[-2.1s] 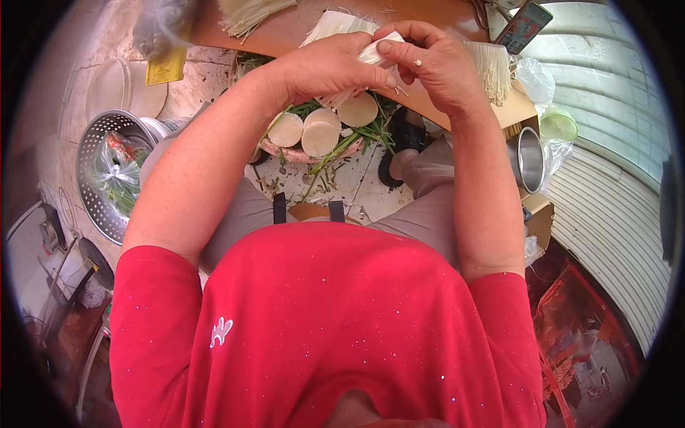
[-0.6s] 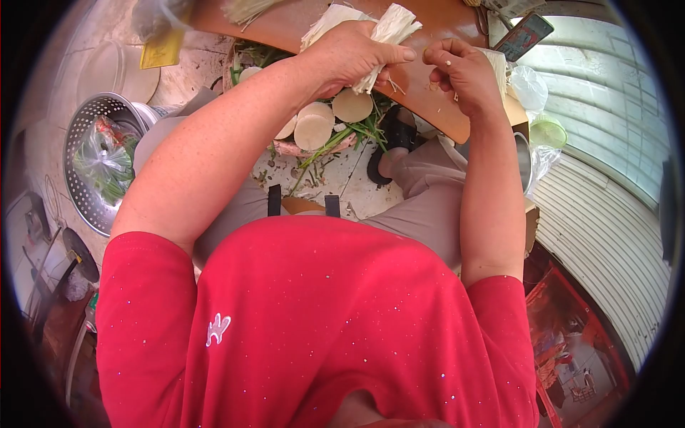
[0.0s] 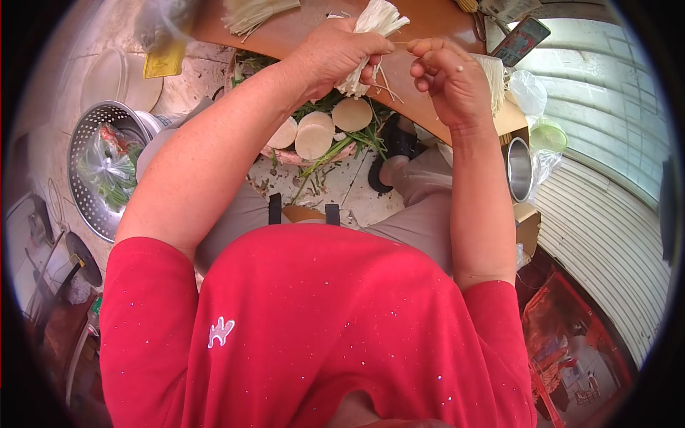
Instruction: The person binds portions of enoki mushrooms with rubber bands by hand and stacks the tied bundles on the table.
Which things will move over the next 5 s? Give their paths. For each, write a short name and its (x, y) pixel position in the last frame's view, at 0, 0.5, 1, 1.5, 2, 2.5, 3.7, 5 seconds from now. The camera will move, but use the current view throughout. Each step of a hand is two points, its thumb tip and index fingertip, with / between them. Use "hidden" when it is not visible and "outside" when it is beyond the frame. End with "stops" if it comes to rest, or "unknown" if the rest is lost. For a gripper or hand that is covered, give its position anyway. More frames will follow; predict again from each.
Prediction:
small enoki mushroom bundle: (369, 43) (367, 55) (384, 88) (383, 80) outside outside hidden hidden
large enoki mushroom clump: (345, 46) (345, 46) (345, 46) (345, 46) (345, 46) (345, 46) (355, 56) (351, 47)
yellow rubber band: (401, 43) (411, 40) (382, 87) (378, 78) hidden hidden hidden hidden
left hand: (392, 48)/(382, 54) (395, 57)/(385, 59) (391, 132)/(385, 120) (394, 117)/(394, 80) outside outside (354, 52)/(320, 8) (353, 59)/(325, 11)
right hand: (428, 52)/(414, 49) (410, 51)/(409, 27) (385, 101)/(383, 76) (390, 98)/(373, 68) (362, 98)/(355, 74) (363, 128)/(356, 124) (384, 68)/(395, 60) (403, 65)/(400, 67)

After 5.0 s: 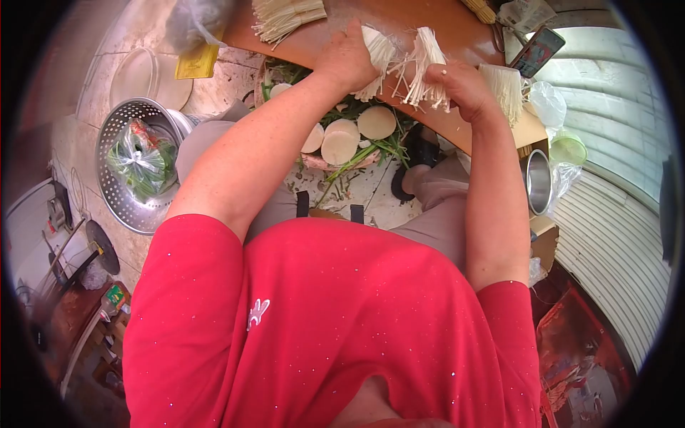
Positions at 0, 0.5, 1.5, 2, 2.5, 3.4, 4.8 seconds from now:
small enoki mushroom bundle: (427, 68) (418, 50) (432, 70) (421, 84) (413, 91) (409, 87) (397, 68)
large enoki mushroom clump: (375, 59) (357, 46) stops
left hand: (377, 70)/(350, 23) (431, 67)/(420, 51) (436, 69)/(441, 64) (440, 68)/(439, 71) (421, 54)/(439, 72) (420, 92)/(415, 69) (427, 63)/(417, 65)
right hand: (423, 77)/(421, 78) (408, 83)/(419, 74) (446, 57)/(439, 44) (449, 57)/(433, 42) (450, 69)/(432, 47) (431, 62)/(422, 58) (455, 80)/(459, 78)

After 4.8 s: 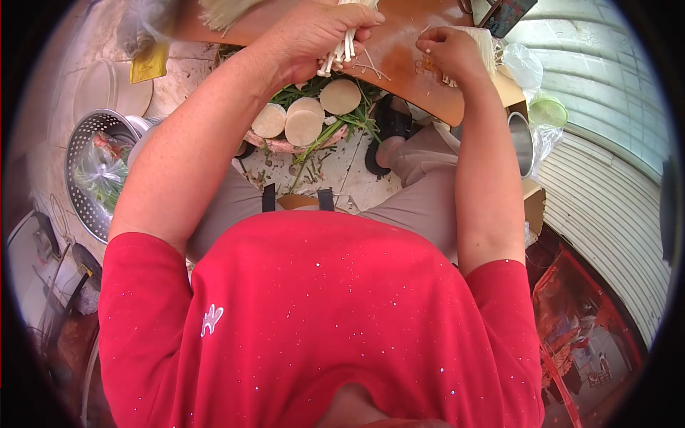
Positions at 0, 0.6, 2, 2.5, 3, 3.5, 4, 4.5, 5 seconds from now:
small enoki mushroom bundle: (347, 30) (346, 27) (364, 20) (328, 6) (365, 48) (374, 43) (362, 41) (359, 36) (361, 23)
yellow rubber band: hidden hidden (383, 33) (376, 6) (386, 15) (373, 39) (368, 38) (358, 35) hidden
left hand: (381, 20)/(369, 24) (380, 27)/(365, 34) (387, 38)/(387, 27) (351, 11)/(356, 7) (378, 67)/(375, 65) (391, 74)/(395, 58) (373, 27)/(380, 33) (352, 26)/(365, 32) (377, 14)/(372, 16)
right hand: (419, 41)/(424, 40) (419, 59)/(428, 58) (392, 16)/(395, 20) (389, 17)/(359, 7) (370, 47)/(381, 4) (380, 41)/(378, 22) (396, 24)/(393, 15) (392, 22)/(396, 2) (391, 9)/(388, 12)

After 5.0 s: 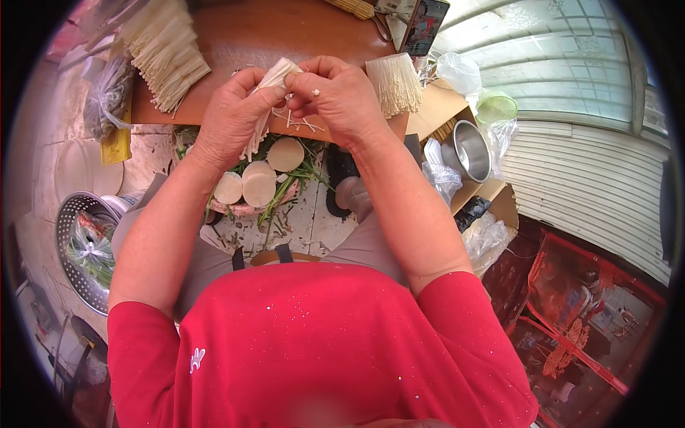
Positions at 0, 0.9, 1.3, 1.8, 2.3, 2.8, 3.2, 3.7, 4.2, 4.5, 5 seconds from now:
small enoki mushroom bundle: (268, 98) (269, 93) (281, 103) (265, 101) (189, 86) (194, 87) (190, 88) (188, 99) stops
large enoki mushroom clump: (238, 91) (238, 91) (238, 91) (238, 91) (238, 91) (238, 91) (238, 91) (235, 112) (256, 117) (269, 118) (271, 113)
left hand: (279, 86)/(280, 86) (279, 80)/(284, 76) (290, 100)/(295, 103) (277, 93)/(279, 101) (192, 93)/(185, 81) (191, 94)/(189, 92) (200, 93)/(194, 87) (252, 110)/(228, 76) (260, 114)/(256, 75) (270, 119)/(272, 79) (274, 124)/(270, 80)
right hand: (289, 78)/(291, 78) (291, 73)/(286, 70) (288, 78)/(293, 78) (284, 81)/(289, 80) (274, 109)/(276, 91) (271, 127)/(277, 105) (278, 128)/(280, 108) (282, 118)/(289, 102) (278, 113)/(290, 122) (280, 124)/(306, 128) (277, 123)/(293, 122)

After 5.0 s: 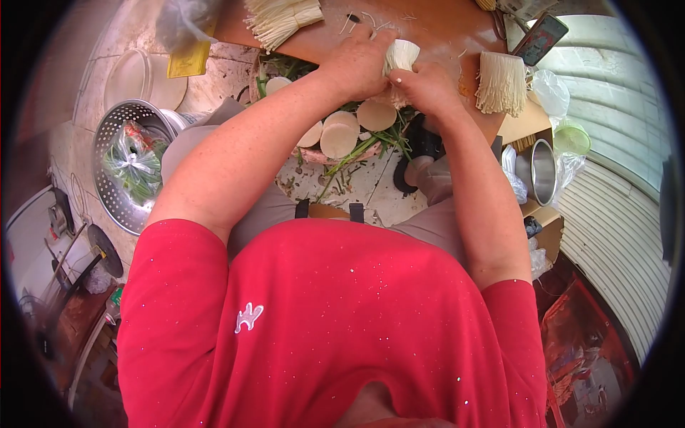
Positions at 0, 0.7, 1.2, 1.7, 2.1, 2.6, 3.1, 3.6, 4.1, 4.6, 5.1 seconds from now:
small enoki mushroom bundle: hidden (403, 55) (376, 51) outside (370, 48) (396, 54) (415, 55) (412, 63) (398, 70) (399, 96) (405, 60)
large enoki mushroom clump: (398, 66) (368, 67) (372, 53) (379, 31) stops
left hand: (385, 79)/(392, 35) (373, 52)/(380, 22) (393, 56)/(389, 41) outside (377, 54)/(392, 31) (402, 37)/(412, 40) (408, 50)/(418, 32) (408, 71)/(423, 37) (435, 86)/(434, 91) (425, 114)/(428, 106) (429, 68)/(426, 75)
right hand: (391, 79)/(402, 84) (404, 62)/(403, 65) (375, 70)/(381, 60) (376, 61)/(369, 41) (410, 30)/(391, 18) (432, 40)/(421, 30) (427, 45)/(418, 36) (434, 41)/(424, 37) (423, 58)/(409, 33) (425, 83)/(410, 63) (429, 66)/(418, 31)

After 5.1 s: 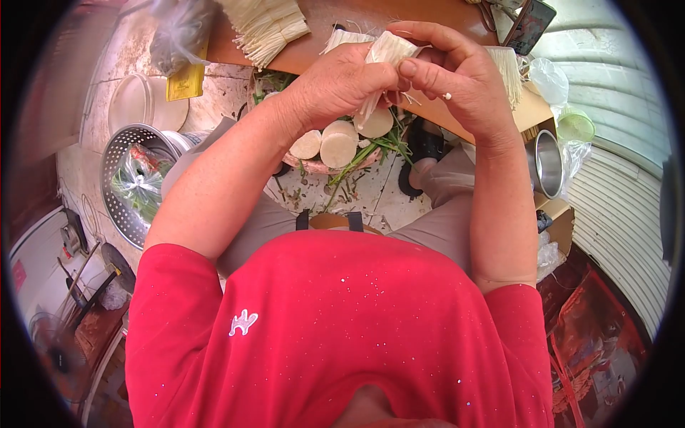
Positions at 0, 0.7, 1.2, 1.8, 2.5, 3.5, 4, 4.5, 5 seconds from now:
small enoki mushroom bundle: (382, 66) (382, 67) (381, 57) (383, 71) (307, 41) (337, 50) (340, 56) (333, 32) (362, 49)
large enoki mushroom clump: (346, 42) (346, 42) (346, 42) (346, 42) (346, 42) (353, 72) (356, 79) (346, 71) hidden
thin tuft of enoki mushrooms: hidden hidden hidden hidden hidden hidden (374, 70) (397, 42) (373, 49)
left hand: (408, 71)/(408, 79) (408, 84)/(406, 87) (404, 71)/(401, 65) (410, 92)/(410, 87) (323, 43)/(321, 43) (353, 60)/(353, 59) (355, 56)/(359, 62) (347, 21)/(356, 22) (387, 40)/(388, 38)
right hand: (405, 70)/(392, 35) (403, 59)/(386, 43) (406, 56)/(389, 26) (391, 64)/(388, 53) (363, 62)/(359, 60) (356, 70)/(369, 79) (371, 64)/(373, 67) (398, 42)/(391, 43) (376, 65)/(376, 61)

